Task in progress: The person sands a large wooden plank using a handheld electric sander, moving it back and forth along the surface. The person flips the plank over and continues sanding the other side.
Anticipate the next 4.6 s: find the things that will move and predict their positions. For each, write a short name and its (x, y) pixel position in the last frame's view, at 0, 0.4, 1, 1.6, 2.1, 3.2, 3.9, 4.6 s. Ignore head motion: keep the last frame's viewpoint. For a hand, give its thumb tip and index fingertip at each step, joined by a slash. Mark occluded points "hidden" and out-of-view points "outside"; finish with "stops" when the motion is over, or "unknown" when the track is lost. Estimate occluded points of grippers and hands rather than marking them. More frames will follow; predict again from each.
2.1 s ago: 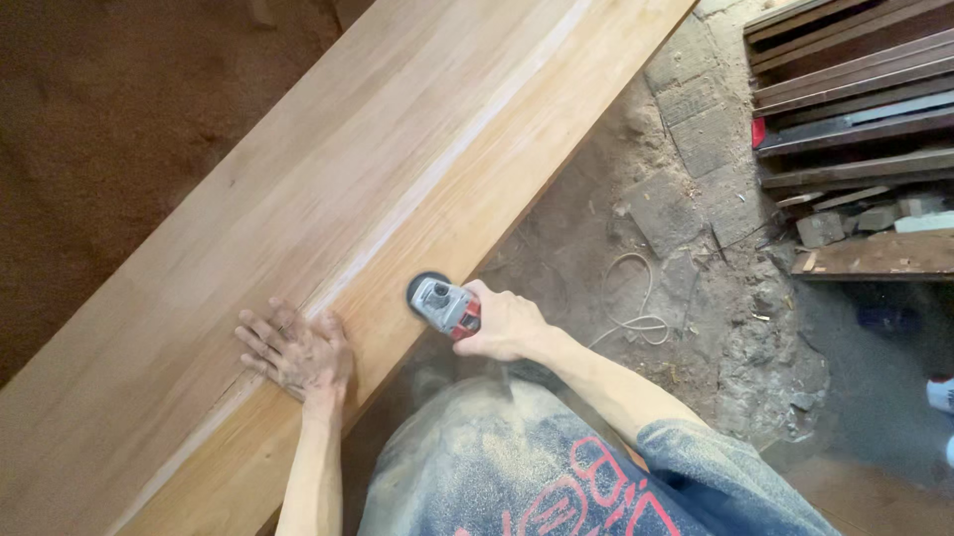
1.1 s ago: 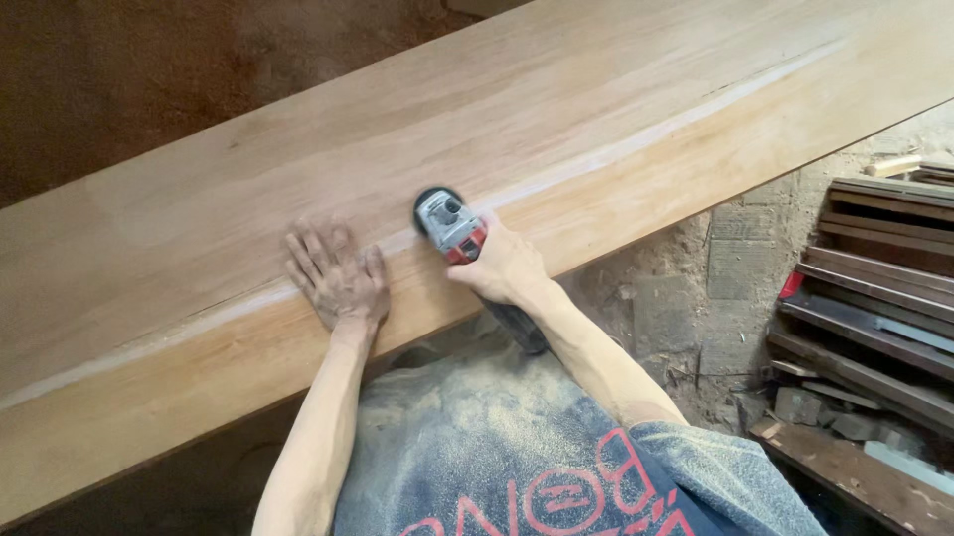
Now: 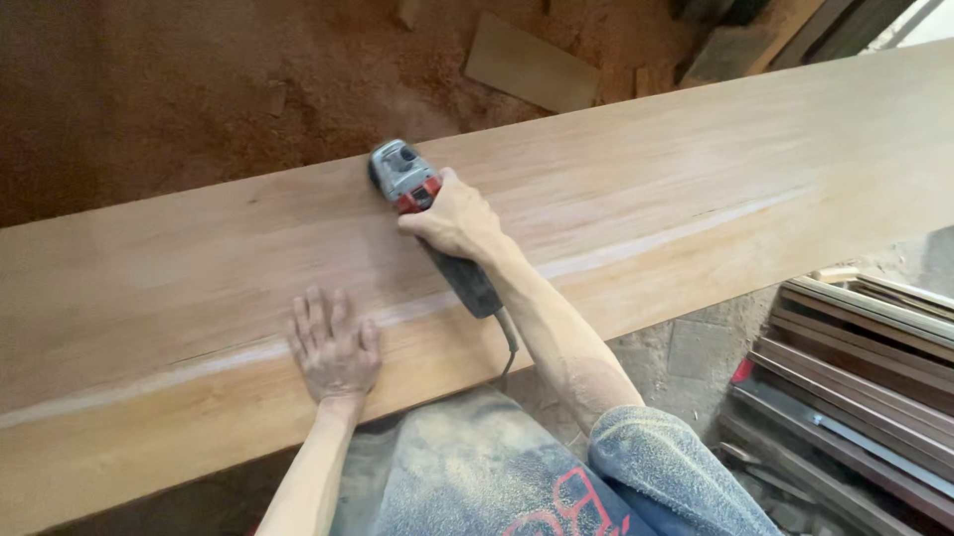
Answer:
grey and red corded electric sander: (426, 219) (635, 148) (512, 161) (316, 244) (243, 323) (331, 385) (451, 355) (323, 373)
left hand: (368, 320)/(340, 290) (370, 324)/(343, 294) (371, 324)/(338, 295) (238, 373)/(176, 352) (213, 375)/(163, 357) (221, 376)/(180, 344) (241, 358)/(183, 325) (223, 364)/(197, 331)
right hand: (404, 225)/(437, 190) (612, 133)/(621, 126) (485, 152)/(497, 136) (276, 242)/(299, 219) (224, 345)/(258, 297) (300, 400)/(338, 351) (427, 355)/(452, 328) (301, 391)/(342, 346)

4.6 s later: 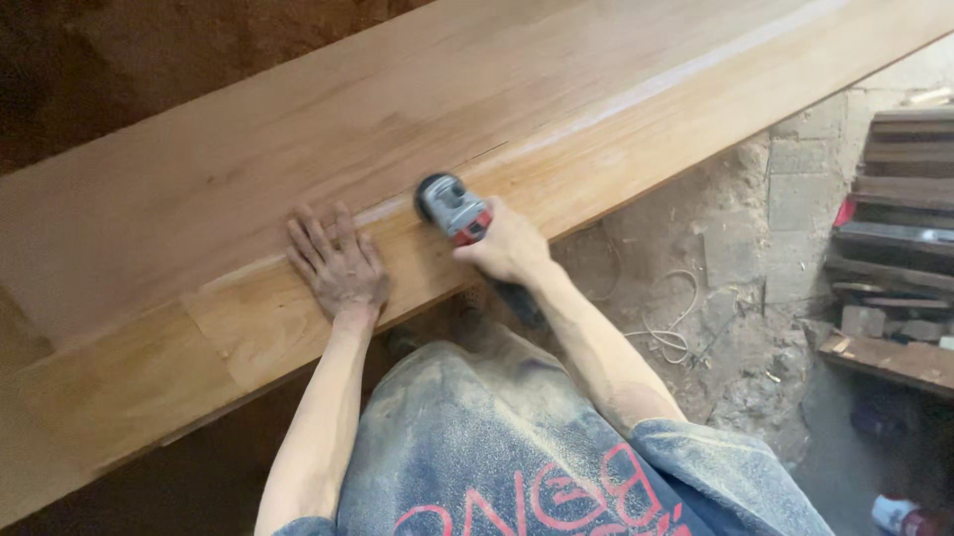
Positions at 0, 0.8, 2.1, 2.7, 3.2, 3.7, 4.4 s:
grey and red corded electric sander: (474, 238) (431, 236) (472, 261) (552, 270) (606, 255) (633, 229) (419, 316)
left hand: (367, 236)/(339, 202) (371, 241)/(332, 212) (374, 235)/(339, 204) (383, 234)/(340, 200) (383, 234)/(345, 198) (364, 241)/(325, 206) (294, 295)/(265, 266)
right hand: (458, 254)/(486, 212) (415, 254)/(436, 204) (458, 282)/(479, 238) (525, 280)/(548, 250) (582, 263)/(603, 238) (612, 232)/(624, 209) (397, 336)/(419, 288)

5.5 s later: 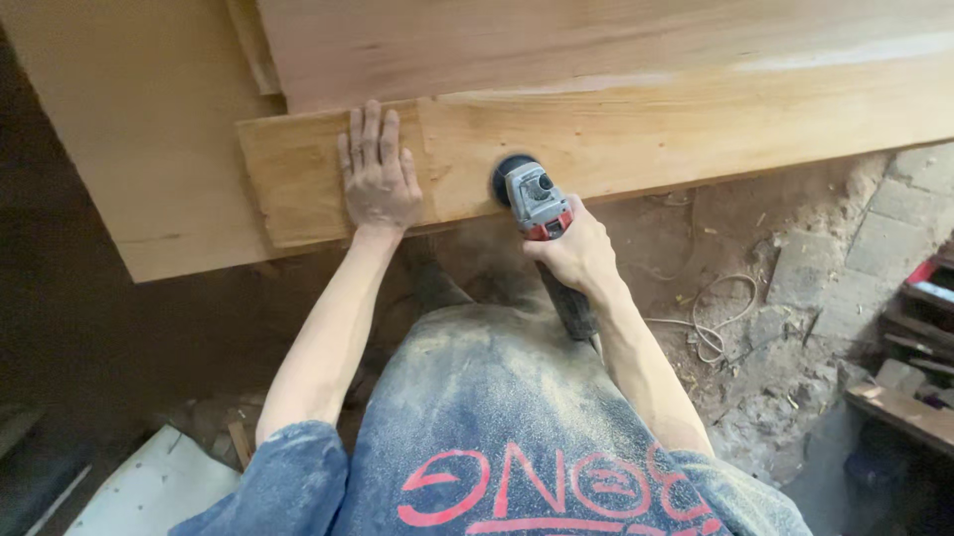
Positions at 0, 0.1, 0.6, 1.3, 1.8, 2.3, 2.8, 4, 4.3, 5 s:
grey and red corded electric sander: (549, 238) (549, 234) (502, 234) (553, 242) (714, 230) (735, 217) (535, 225) (491, 201) (616, 180) (517, 165)
left hand: (407, 153)/(389, 111) (399, 150)/(385, 110) (389, 146)/(377, 111) (437, 159)/(395, 102) (441, 164)/(392, 105) (422, 157)/(391, 111) (416, 159)/(403, 120) (419, 156)/(405, 119) (412, 153)/(399, 117) (404, 152)/(386, 117)
right hand: (532, 247)/(561, 215) (528, 242)/(555, 208) (479, 245)/(509, 208) (526, 251)/(555, 216) (688, 229)/(710, 209) (715, 205)/(729, 191) (510, 238)/(540, 200) (475, 218)/(501, 172) (592, 184)/(610, 154) (490, 170)/(519, 138)

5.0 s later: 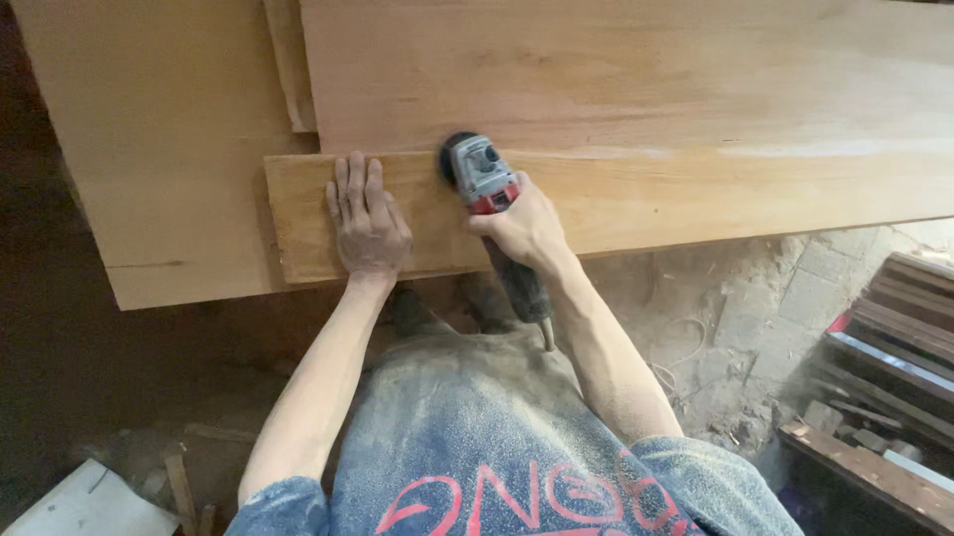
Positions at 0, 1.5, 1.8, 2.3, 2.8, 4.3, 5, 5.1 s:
grey and red corded electric sander: (498, 219) (558, 204) (511, 219) (518, 275) (689, 260) (677, 195) (419, 189) (407, 193)
left hand: (386, 196)/(370, 161) (427, 188)/(402, 152) (424, 190)/(403, 153) (430, 194)/(402, 158) (432, 193)/(398, 160) (435, 201)/(398, 155) (319, 187)/(271, 164) (319, 188)/(276, 165)
right hand: (472, 223)/(500, 193) (532, 196)/(545, 176) (483, 222)/(500, 197) (497, 288)/(531, 233) (669, 243)/(696, 228) (655, 179)/(666, 160) (384, 196)/(424, 147) (371, 203)/(411, 151)

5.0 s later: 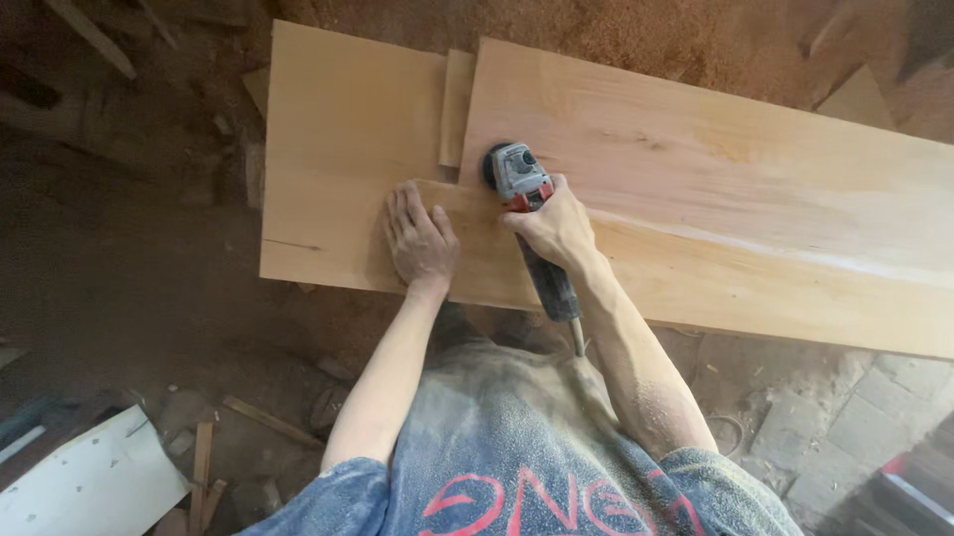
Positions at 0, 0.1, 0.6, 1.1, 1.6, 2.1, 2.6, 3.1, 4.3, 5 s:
grey and red corded electric sander: (534, 220) (523, 222) (620, 258) (802, 292) (613, 208) (494, 182) (630, 224) (706, 244) (569, 191) (773, 212)
left hand: (440, 207)/(407, 181) (440, 208)/(410, 182) (491, 224)/(465, 176) (503, 229)/(477, 177) (504, 223)/(470, 180) (463, 216)/(436, 186) (489, 214)/(460, 180) (480, 212)/(449, 179) (499, 233)/(464, 188) (496, 227)/(472, 184)
right hand: (506, 220)/(543, 187) (494, 224)/(532, 188) (598, 254)/(630, 230) (789, 266)/(796, 262) (593, 196)/(607, 180) (462, 184)/(497, 151) (610, 219)/(636, 196) (683, 232)/(692, 214) (541, 188)/(560, 168) (760, 192)/(775, 184)

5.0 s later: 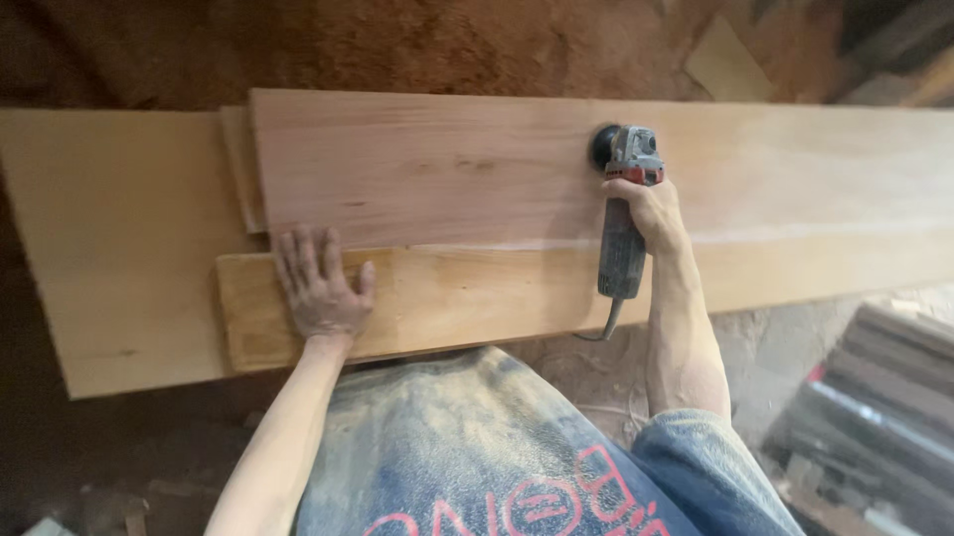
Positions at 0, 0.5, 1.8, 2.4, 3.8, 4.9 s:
grey and red corded electric sander: (626, 203) (391, 198) (587, 164) (402, 144) (492, 151) (368, 160)
left hand: (366, 267)/(327, 229) (362, 270)/(313, 237) (367, 273)/(341, 239) (375, 267)/(342, 238) (370, 260)/(341, 235) (373, 236)/(332, 208)
right hand: (609, 186)/(623, 175) (358, 206)/(382, 176) (566, 144)/(576, 131) (364, 134)/(376, 112) (465, 149)/(476, 127) (335, 166)/(349, 141)

